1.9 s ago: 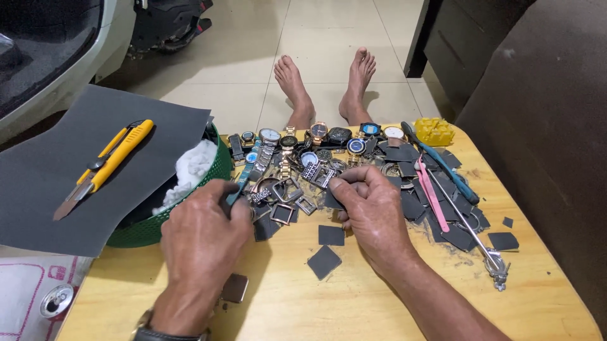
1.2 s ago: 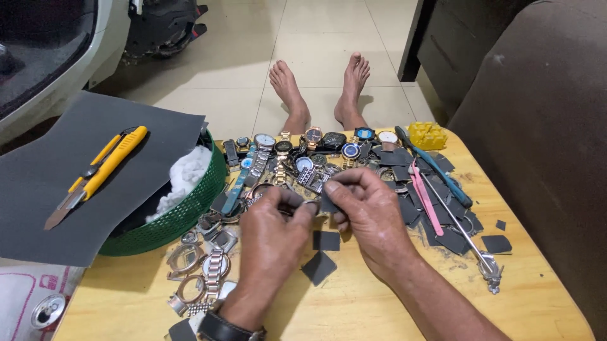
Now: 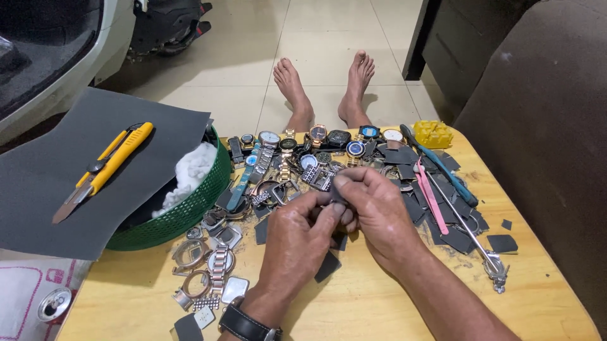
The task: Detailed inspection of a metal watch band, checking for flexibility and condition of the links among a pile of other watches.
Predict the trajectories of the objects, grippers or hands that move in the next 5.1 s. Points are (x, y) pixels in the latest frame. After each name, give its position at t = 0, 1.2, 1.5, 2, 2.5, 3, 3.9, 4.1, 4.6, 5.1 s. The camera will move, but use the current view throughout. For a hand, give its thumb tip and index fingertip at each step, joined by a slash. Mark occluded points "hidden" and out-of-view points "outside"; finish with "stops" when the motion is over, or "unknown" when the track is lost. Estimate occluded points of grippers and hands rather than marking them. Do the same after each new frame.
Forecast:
round metal watch case: (335, 207) hidden hidden hidden hidden hidden (325, 200) stops
left hand: (339, 211)/(342, 209) (329, 212)/(333, 209) (333, 211)/(335, 211) (332, 212)/(334, 213) (327, 211)/(332, 209) (329, 210)/(331, 210) (324, 208)/(327, 199) (330, 209)/(332, 204) (330, 209)/(332, 199) (329, 212)/(334, 205)
right hand: (340, 185)/(335, 178) (330, 193)/(335, 176) (338, 187)/(335, 178) (337, 187)/(338, 175) (331, 192)/(324, 180) (334, 189)/(337, 175) (335, 196)/(329, 173) (337, 192)/(333, 173) stops

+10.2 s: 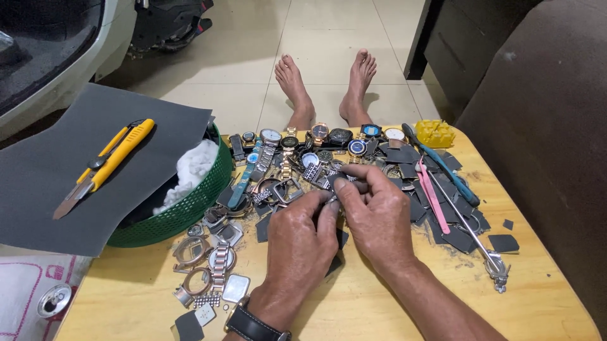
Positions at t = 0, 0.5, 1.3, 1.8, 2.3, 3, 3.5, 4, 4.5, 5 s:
small dark sandpaper piece: (335, 181) (334, 185) (341, 187) (334, 187) (335, 188) (335, 188) (334, 190) (334, 189) (333, 187) (351, 172)
right hand: (339, 188)/(342, 172) (339, 191)/(341, 172) (347, 187)/(347, 172) (340, 189)/(338, 179) (340, 191)/(340, 179) (339, 190)/(338, 180) (340, 192)/(340, 181) (339, 191)/(339, 180) (339, 190)/(339, 178) (356, 172)/(357, 159)

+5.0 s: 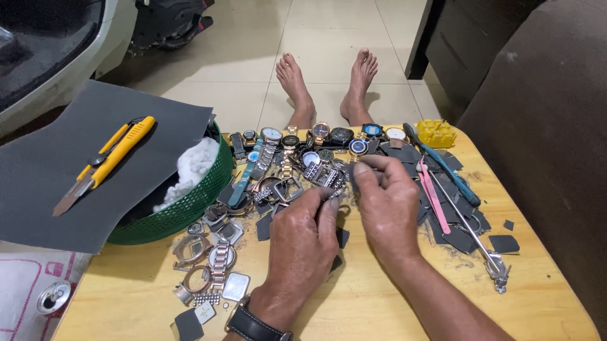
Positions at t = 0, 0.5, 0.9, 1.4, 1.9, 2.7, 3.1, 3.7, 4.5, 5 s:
small dark sandpaper piece: (352, 172) (333, 187) (338, 184) (329, 187) (328, 185) (331, 187) (331, 188) (340, 181) (331, 189) (330, 184)
left hand: (335, 206)/(337, 198) (332, 207)/(335, 194) (340, 206)/(342, 203) (327, 202)/(310, 171) (329, 206)/(314, 173) (324, 203)/(319, 175) (320, 203)/(313, 176) (331, 207)/(334, 190) (317, 202)/(323, 200) (328, 203)/(333, 202)
right hand: (357, 172)/(358, 159) (339, 189)/(339, 177) (343, 186)/(341, 176) (336, 188)/(338, 172) (337, 187)/(342, 167) (338, 185)/(338, 173) (337, 187)/(339, 172) (343, 180)/(349, 169) (335, 190)/(335, 172) (334, 183)/(334, 177)

